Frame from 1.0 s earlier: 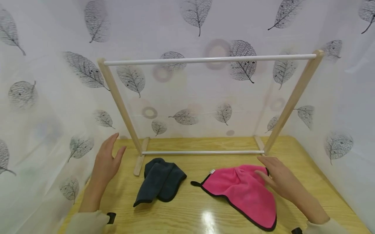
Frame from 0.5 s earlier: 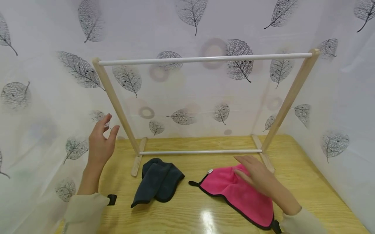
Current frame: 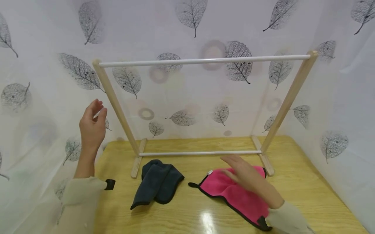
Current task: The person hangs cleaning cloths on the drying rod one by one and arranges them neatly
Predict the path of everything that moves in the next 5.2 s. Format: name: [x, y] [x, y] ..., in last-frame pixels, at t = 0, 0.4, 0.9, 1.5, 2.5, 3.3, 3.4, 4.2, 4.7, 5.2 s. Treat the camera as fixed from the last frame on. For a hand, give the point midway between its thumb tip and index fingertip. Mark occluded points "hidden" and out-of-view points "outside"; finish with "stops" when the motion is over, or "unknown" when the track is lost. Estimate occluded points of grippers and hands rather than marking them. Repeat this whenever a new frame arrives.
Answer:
pink cloth with black trim: [238, 192] [238, 192] [238, 192] [240, 192] [239, 194] [239, 192] [239, 191] [227, 172] [229, 158] [231, 146]
left hand: [100, 103] [97, 94] [96, 83] [102, 74] stops
right hand: [221, 165] [211, 168] [206, 173] [204, 180] [209, 181] [217, 163] [218, 162] [228, 143] [232, 128] [239, 108]

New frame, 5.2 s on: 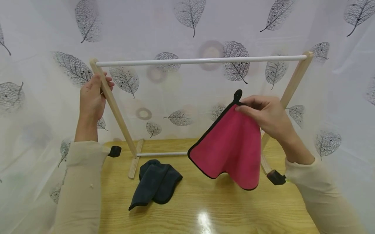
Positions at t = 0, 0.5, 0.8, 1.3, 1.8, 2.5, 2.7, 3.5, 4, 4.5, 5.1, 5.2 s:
pink cloth with black trim: [230, 145] [237, 125] [240, 108] [238, 95] [235, 88] [233, 93] stops
left hand: [102, 73] [101, 73] [102, 73] [101, 73] [102, 73] [101, 73] [100, 73] [121, 76] [168, 95] [186, 103] [198, 109] [198, 110]
right hand: [238, 108] [245, 78] [250, 56] [248, 39] [242, 39] [244, 50] stops

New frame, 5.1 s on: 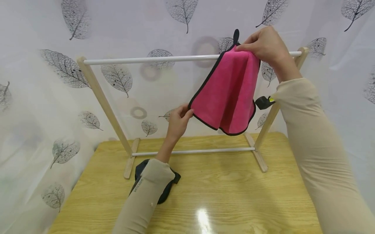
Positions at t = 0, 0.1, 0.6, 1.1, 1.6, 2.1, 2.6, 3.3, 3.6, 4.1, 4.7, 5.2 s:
pink cloth with black trim: [227, 92] [227, 92] [226, 93] [217, 93] [197, 86] [194, 80] [192, 82] [195, 86] [195, 85] [197, 84] [195, 83] [194, 83]
left hand: [193, 108] [193, 108] [194, 111] [169, 97] [145, 57] [141, 37] [143, 41] [144, 48] [146, 54] [146, 59] [145, 56] [143, 51]
right hand: [239, 47] [239, 48] [239, 47] [238, 48] [238, 47] [238, 49] [238, 49] [242, 44] [239, 48] [240, 50] [239, 57] [239, 53]

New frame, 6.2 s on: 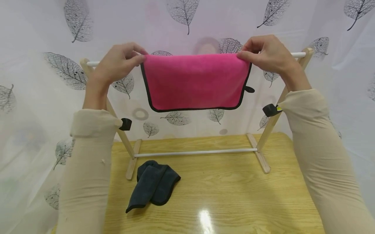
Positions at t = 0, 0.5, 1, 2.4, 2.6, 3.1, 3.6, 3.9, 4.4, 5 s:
pink cloth with black trim: [195, 81] [194, 79] [194, 79] [186, 77] [184, 78] [174, 79] [165, 79] [158, 78] [148, 79] [147, 79]
left hand: [147, 57] [145, 55] [147, 60] [134, 59] [131, 59] [121, 59] [109, 57] [102, 56] [90, 56] [89, 56]

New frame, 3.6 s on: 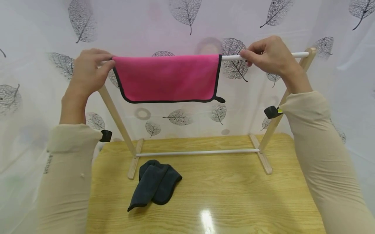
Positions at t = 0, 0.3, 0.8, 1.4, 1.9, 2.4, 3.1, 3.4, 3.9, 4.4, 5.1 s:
pink cloth with black trim: [168, 79] [160, 78] [150, 79] stops
left hand: [112, 58] [105, 57] [94, 56] stops
right hand: [244, 59] [244, 60] [243, 60] [244, 60] [243, 59] [245, 53] [261, 41] [254, 58] [225, 96] [200, 130] [178, 160]

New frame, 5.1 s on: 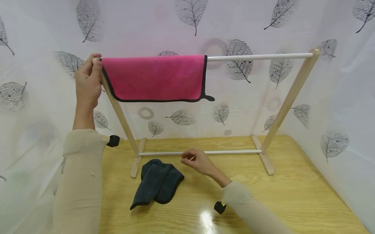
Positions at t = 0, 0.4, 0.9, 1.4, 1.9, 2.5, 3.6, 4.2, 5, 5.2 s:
dark grey cloth: [157, 182] [157, 182] [157, 183] [158, 183] [164, 184] [170, 184] [178, 185] [177, 189] stops
right hand: [180, 159] [175, 167] [174, 173] [177, 177] [183, 179] [189, 182] [196, 189] [172, 174] [149, 187] [150, 190]

